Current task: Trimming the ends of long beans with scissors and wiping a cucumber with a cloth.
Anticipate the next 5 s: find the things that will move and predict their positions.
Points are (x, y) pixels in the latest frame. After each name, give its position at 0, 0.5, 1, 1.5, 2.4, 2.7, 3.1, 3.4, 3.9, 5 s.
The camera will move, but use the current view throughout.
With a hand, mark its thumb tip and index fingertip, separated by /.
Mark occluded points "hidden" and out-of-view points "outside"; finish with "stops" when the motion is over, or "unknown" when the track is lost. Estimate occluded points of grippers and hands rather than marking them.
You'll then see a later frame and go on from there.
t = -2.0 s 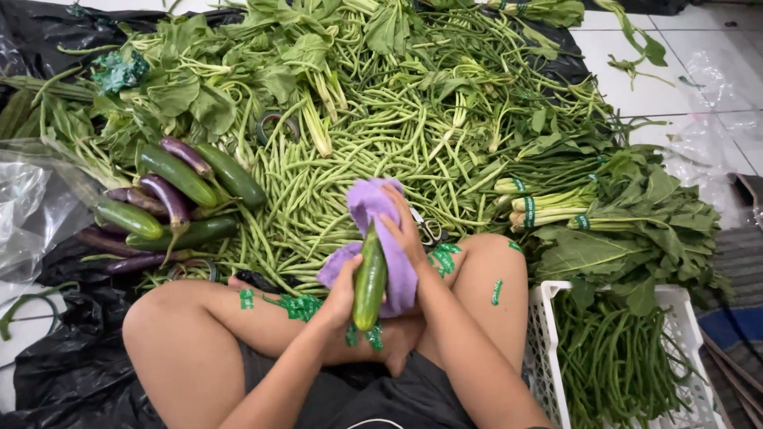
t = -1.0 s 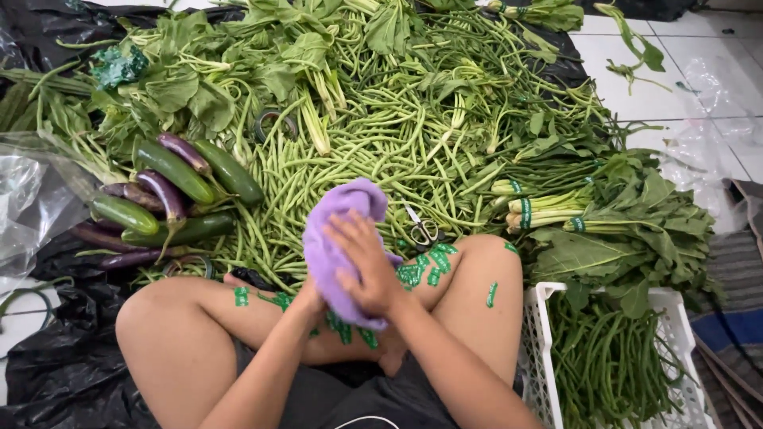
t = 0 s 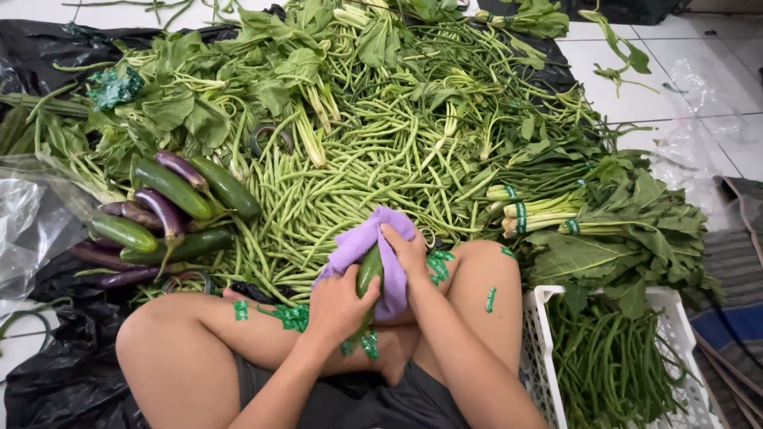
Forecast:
green cucumber: (370, 281) (382, 298) (344, 270) (327, 239) (370, 265) (356, 252) (348, 263) (323, 257) (347, 286) (345, 290)
purple cloth: (370, 250) (368, 255) (360, 259) (348, 265) (339, 245) (368, 253) (369, 264) (344, 266) (359, 258) (361, 243)
left hand: (383, 281)/(362, 273) (378, 268)/(399, 299) (335, 252)/(338, 246) (334, 253)/(331, 234) (371, 260)/(349, 234) (335, 242)/(351, 234) (317, 237)/(350, 231) (280, 243)/(329, 229) (340, 250)/(346, 239) (331, 252)/(347, 246)
right hand: (376, 226)/(387, 221) (398, 222)/(387, 228) (359, 265)/(359, 235) (341, 293)/(349, 246) (366, 225)/(359, 202) (363, 241)/(367, 196) (361, 226)/(363, 184) (349, 280)/(336, 227) (352, 235)/(355, 187) (352, 242)/(359, 192)

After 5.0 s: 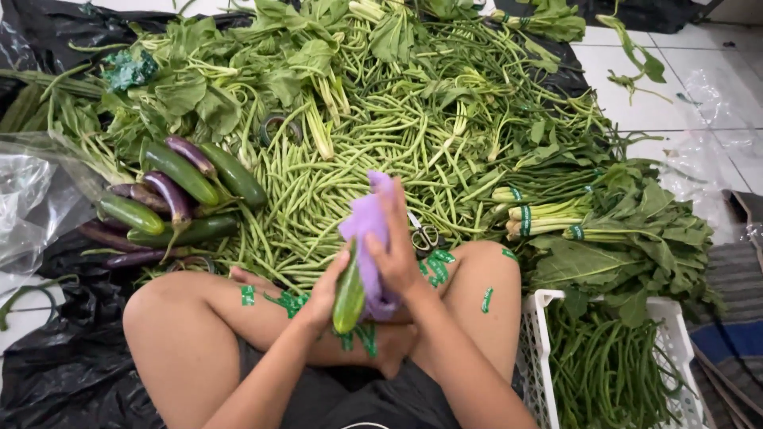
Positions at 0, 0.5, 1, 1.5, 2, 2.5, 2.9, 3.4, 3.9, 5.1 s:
green cucumber: (351, 287) (342, 193) (323, 192) (349, 230) (379, 274) (385, 264) (388, 262) (387, 261) (387, 267) (346, 294)
purple cloth: (371, 242) (335, 263) (332, 254) (347, 252) (365, 242) (384, 255) (381, 246) (380, 253) (388, 253) (372, 255)
left hand: (339, 250)/(354, 245) (346, 250)/(358, 243) (331, 248)/(343, 238) (356, 259)/(354, 240) (395, 299)/(376, 236) (367, 259)/(375, 277) (389, 277)/(382, 290) (384, 286)/(374, 298) (385, 284)/(378, 292) (350, 247)/(359, 246)
right hand: (362, 241)/(371, 191) (333, 289)/(313, 250) (329, 308)/(312, 259) (353, 279)/(354, 228) (414, 221)/(394, 220) (422, 219)/(407, 215) (414, 211)/(414, 204) (424, 206)/(411, 205) (419, 208)/(414, 204) (357, 235)/(365, 201)

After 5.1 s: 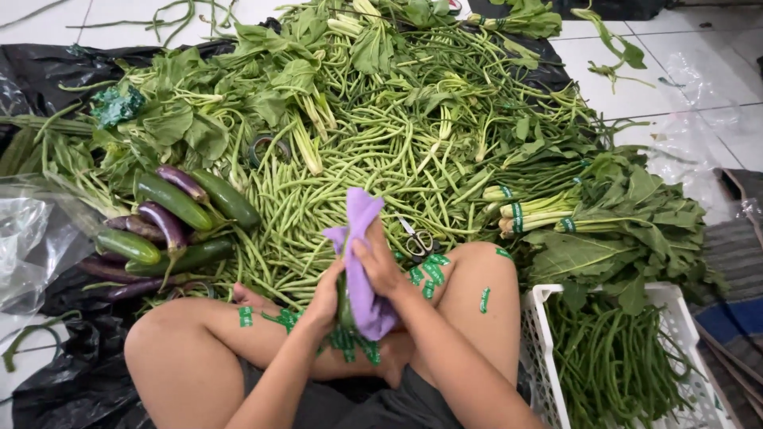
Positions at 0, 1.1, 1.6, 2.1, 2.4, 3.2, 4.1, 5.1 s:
green cucumber: (345, 300) (354, 315) (354, 306) (355, 298) (355, 292) hidden (350, 293) (352, 305)
purple cloth: (364, 260) (350, 259) (346, 264) (339, 268) (362, 260) (328, 271) (357, 255) (356, 255)
left hand: (344, 253)/(354, 252) (334, 251)/(339, 241) (360, 260)/(359, 247) (353, 257)/(354, 242) (352, 256)/(352, 242) (343, 262)/(350, 251) (340, 256)/(346, 248) (348, 262)/(359, 260)
right hand: (347, 241)/(353, 206) (354, 246)/(348, 216) (346, 265)/(337, 226) (335, 278)/(331, 232) (355, 237)/(360, 199) (331, 297)/(323, 248) (358, 231)/(361, 200) (350, 248)/(338, 225)

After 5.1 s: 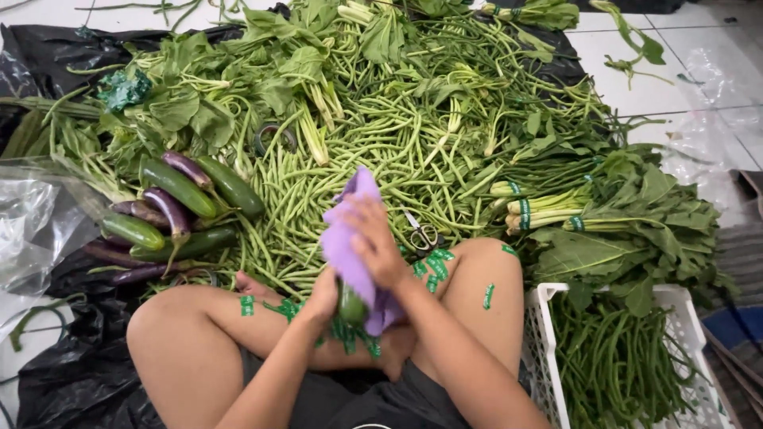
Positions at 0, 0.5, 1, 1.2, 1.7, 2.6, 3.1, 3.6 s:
green cucumber: (351, 298) (353, 296) (355, 294) (356, 293) (352, 292) (342, 290) (358, 284) (375, 251)
purple cloth: (355, 248) (332, 263) (332, 255) (365, 245) (358, 238) (354, 240) (360, 243) (371, 243)
left hand: (348, 255)/(358, 254) (343, 253)/(357, 258) (339, 258)/(351, 264) (343, 259)/(354, 267) (339, 260)/(354, 268) (328, 236)/(346, 248) (364, 264)/(360, 250) (382, 283)/(363, 256)
right hand: (350, 241)/(338, 217) (334, 282)/(311, 253) (321, 316)/(293, 285) (371, 239)/(351, 212) (359, 257)/(341, 228) (341, 265)/(347, 219) (363, 222)/(373, 210) (409, 203)/(396, 203)

